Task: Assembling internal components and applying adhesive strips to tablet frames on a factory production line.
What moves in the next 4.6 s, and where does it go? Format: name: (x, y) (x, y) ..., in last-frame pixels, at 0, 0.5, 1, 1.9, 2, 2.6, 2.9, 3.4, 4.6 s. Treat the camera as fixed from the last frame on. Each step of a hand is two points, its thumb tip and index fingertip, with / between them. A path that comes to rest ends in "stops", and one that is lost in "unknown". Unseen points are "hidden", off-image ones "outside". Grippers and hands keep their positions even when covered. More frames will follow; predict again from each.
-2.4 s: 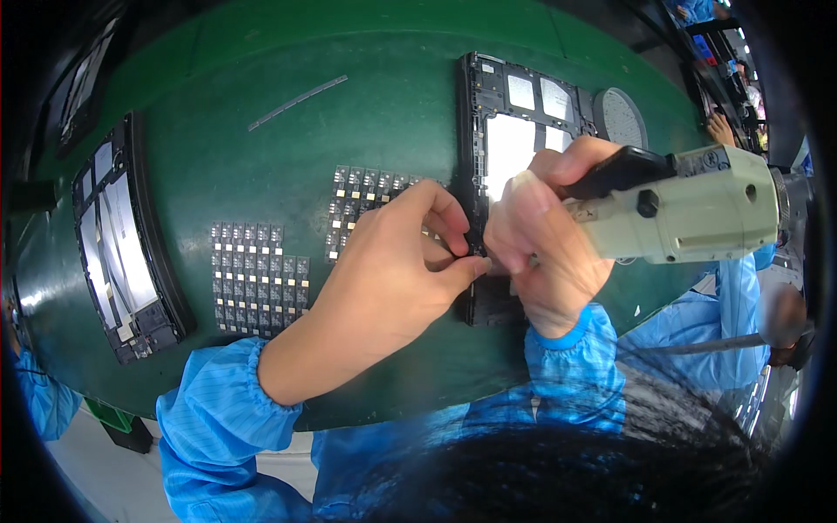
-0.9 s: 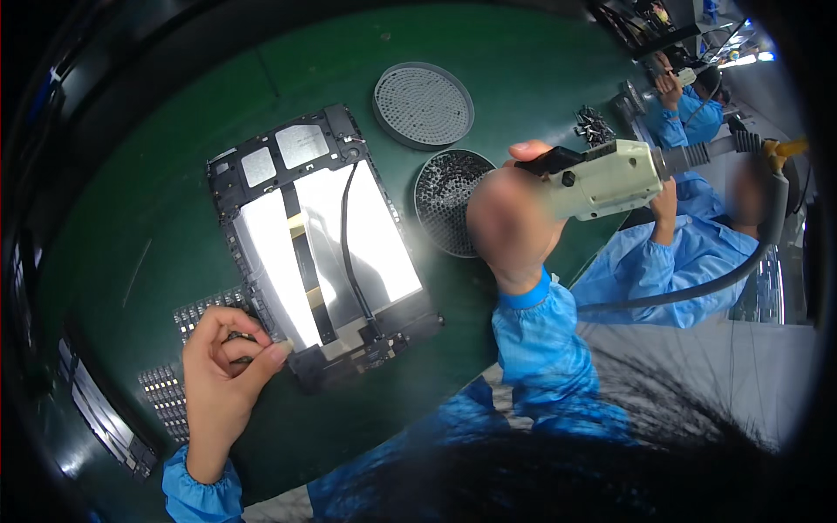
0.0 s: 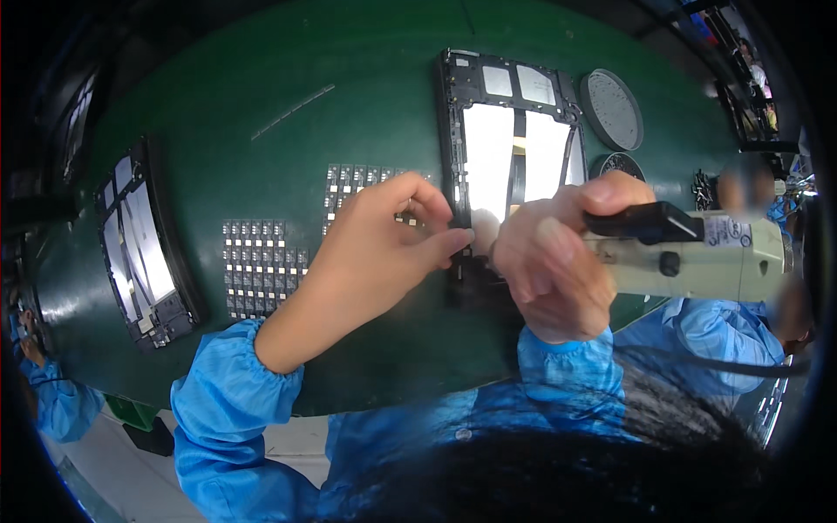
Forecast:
cream electric screwdriver: (687, 255) (647, 240) (682, 257) (700, 272) (698, 271) (695, 278) (663, 239) (649, 236) (756, 278)
open black tablet frame with silver panels: (513, 163) (513, 163) (513, 163) (513, 163) (513, 163) (513, 163) (513, 163) (513, 163) (520, 120)
left hand: (457, 240)/(441, 223) (454, 242)/(446, 224) (461, 256)/(464, 231) (481, 266)/(486, 253) (482, 266)/(486, 253) (479, 279)/(476, 259) (450, 228)/(437, 207) (448, 236)/(443, 213) (503, 222)/(466, 149)
right hand: (552, 227)/(590, 174) (506, 214)/(536, 170) (591, 233)/(629, 176) (587, 255)/(629, 196) (586, 255)/(626, 196) (584, 253)/(633, 192) (520, 214)/(551, 159) (505, 217)/(538, 169) (722, 293)/(729, 190)

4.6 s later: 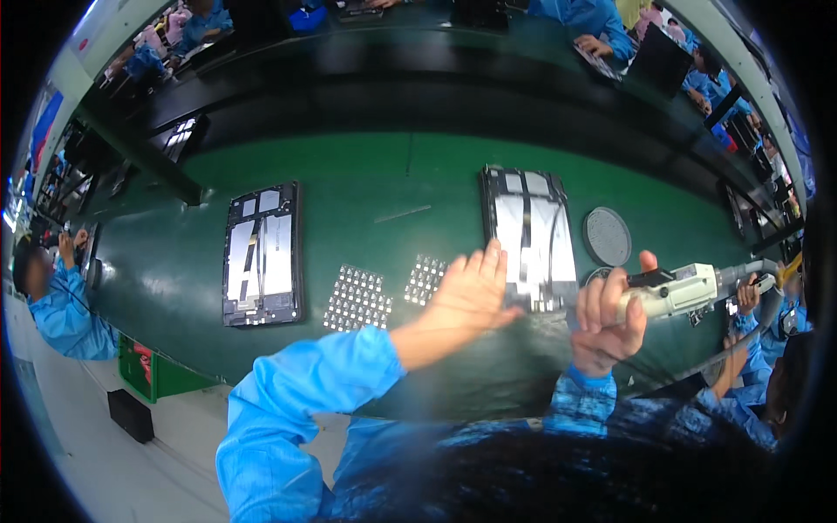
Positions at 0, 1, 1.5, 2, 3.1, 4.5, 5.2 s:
cream electric screwdriver: (671, 293) (685, 295) (690, 308) (676, 302) (686, 270) (636, 259) (589, 246)
open black tablet frame with silver panels: (530, 241) (482, 136) stops
open black tablet frame with silver panels: (262, 255) (254, 253) (325, 203) (532, 272) (534, 257) stops
panel of small circuit boards: (425, 280) (425, 280) (425, 280) (425, 280) (451, 293) (423, 270) (423, 270)
left hand: (515, 307)/(497, 257) (243, 325)/(218, 284) (266, 291)/(272, 275) (498, 325)/(490, 288) (468, 302)/(468, 257) (497, 289)/(494, 283) (494, 296)/(488, 275)
right hand: (639, 305)/(641, 250) (641, 293)/(648, 268) (649, 292)/(659, 273) (634, 285)/(644, 271) (647, 255)/(651, 230) (586, 255)/(591, 235) (537, 239)/(542, 220)

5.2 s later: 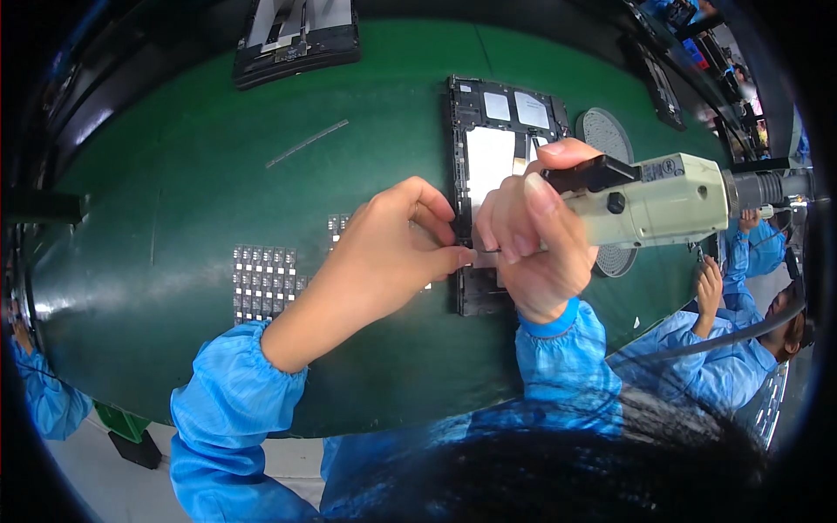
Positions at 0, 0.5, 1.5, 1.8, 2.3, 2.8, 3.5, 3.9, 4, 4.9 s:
cream electric screwdriver: (641, 204) (637, 205) (655, 200) (670, 224) (639, 212) (638, 231) (643, 229) (632, 214) (625, 211) (731, 270)
left hand: (459, 259)/(443, 224) (457, 260)/(443, 227) (459, 260)/(437, 220) (463, 262)/(445, 222) (464, 255)/(449, 212) (461, 258)/(446, 216) (461, 259)/(446, 219) (468, 256)/(446, 217) (468, 255)/(444, 217) (461, 235)/(443, 218)
right hand: (537, 179)/(543, 140) (526, 183)/(535, 146) (555, 171)/(562, 141) (567, 191)/(584, 161) (522, 186)/(548, 156) (505, 203)/(536, 171) (522, 199)/(546, 170) (476, 201)/(515, 174) (472, 199)/(510, 173) (692, 243)/(707, 226)

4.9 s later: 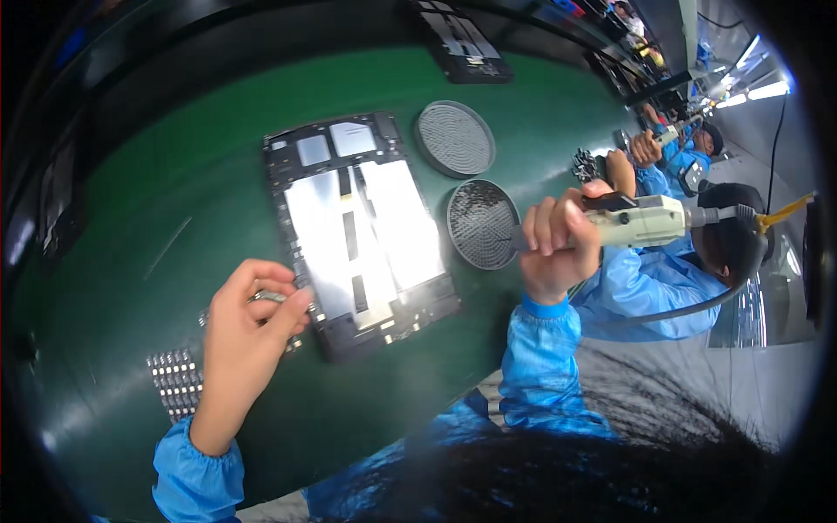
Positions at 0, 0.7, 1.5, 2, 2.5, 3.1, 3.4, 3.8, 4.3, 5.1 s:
cream electric screwdriver: (633, 222) (582, 212) (581, 236) (465, 265) (443, 260) (499, 300) (495, 309) (499, 314) (454, 296) (450, 280)
left hand: (307, 294)/(290, 281) (295, 303)/(278, 284) (325, 305)/(304, 285) (321, 301)/(303, 287) (316, 300)/(299, 288) (343, 341)/(338, 328) (348, 336)/(347, 316) (354, 337)/(352, 317) (301, 296)/(290, 284) (314, 311)/(298, 283)
right hand: (572, 211)/(587, 184) (516, 205)/(526, 185) (496, 241)/(500, 207) (346, 287)/(363, 242) (330, 286)/(343, 248) (405, 311)/(406, 245) (404, 329)/(411, 259) (407, 331)/(411, 261) (337, 300)/(344, 256) (328, 300)/(344, 251)

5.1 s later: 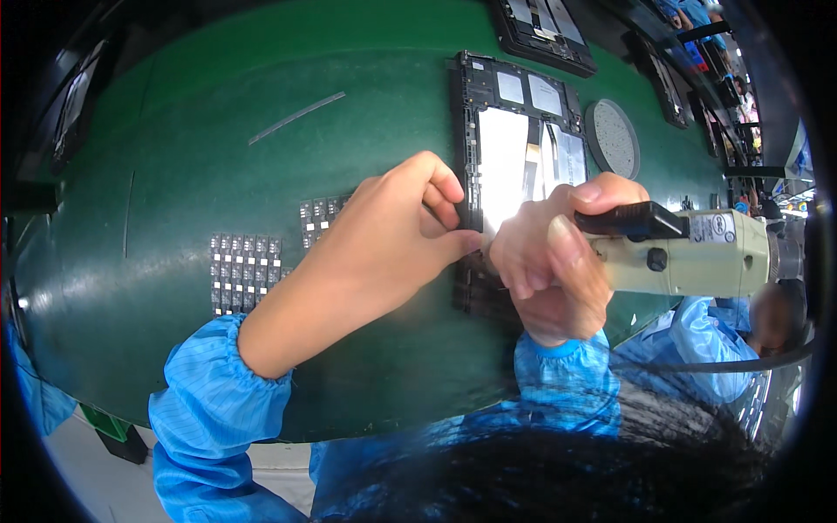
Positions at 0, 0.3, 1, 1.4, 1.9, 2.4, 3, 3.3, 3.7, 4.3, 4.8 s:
cream electric screwdriver: (674, 255) (670, 238) (694, 236) (746, 281) (736, 269) (719, 270) (705, 242) (704, 240) (706, 242) (734, 272) (699, 225)
open black tablet frame with silver panels: (523, 170) (523, 170) (523, 170) (521, 177) outside outside stops
open black tablet frame with silver panels: (541, 26) (541, 26) (541, 26) (541, 26) (541, 26) (541, 26) (556, 22) (575, 152) (528, 203) (516, 195) (516, 195)
panel of small circuit boards: (320, 218) (320, 218) (320, 218) (320, 218) (320, 218) (320, 218) (320, 218) (320, 218) (320, 218) (391, 224) (395, 237)
left hand: (459, 241)/(452, 205) (456, 240)/(451, 204) (456, 268)/(432, 193) (490, 312)/(435, 225) (242, 70)/(260, 52) (450, 47)/outside (450, 2)/(449, 13) (491, 184)/(462, 156) (474, 293)/(448, 242) (431, 264)/(427, 196) (441, 223)/(433, 205)
right hand: (534, 233)/(564, 189) (532, 212)/(564, 191) (588, 215)/(606, 183) (722, 255)/(729, 225) (714, 234)/(720, 217) (688, 245)/(698, 227) (663, 220)/(674, 206) (662, 219)/(673, 204) (661, 217)/(672, 205) (708, 242)/(716, 215) (628, 208)/(643, 177)

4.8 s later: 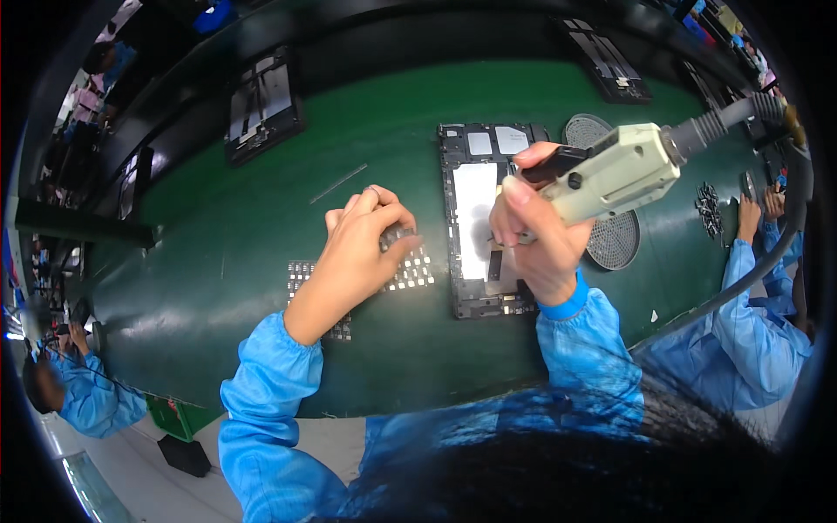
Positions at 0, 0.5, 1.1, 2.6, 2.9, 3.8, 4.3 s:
cream electric screwdriver: (608, 177) (604, 159) (563, 176) (660, 172) (715, 207) (701, 205) (616, 207)
panel of small circuit boards: (408, 263) (382, 233) stops
left hand: (415, 242)/(407, 229) (453, 267)/(455, 253) (461, 257)/(441, 243) (467, 255)/(451, 236) (471, 251)/(456, 235) (462, 256)/(449, 241) (466, 249)/(454, 245)
right hand: (508, 188)/(521, 159) (503, 173)/(513, 145) (457, 203)/(471, 169) (568, 178)/(589, 151) (661, 193)/(671, 176) (639, 194)/(652, 184) (539, 209)/(555, 168)

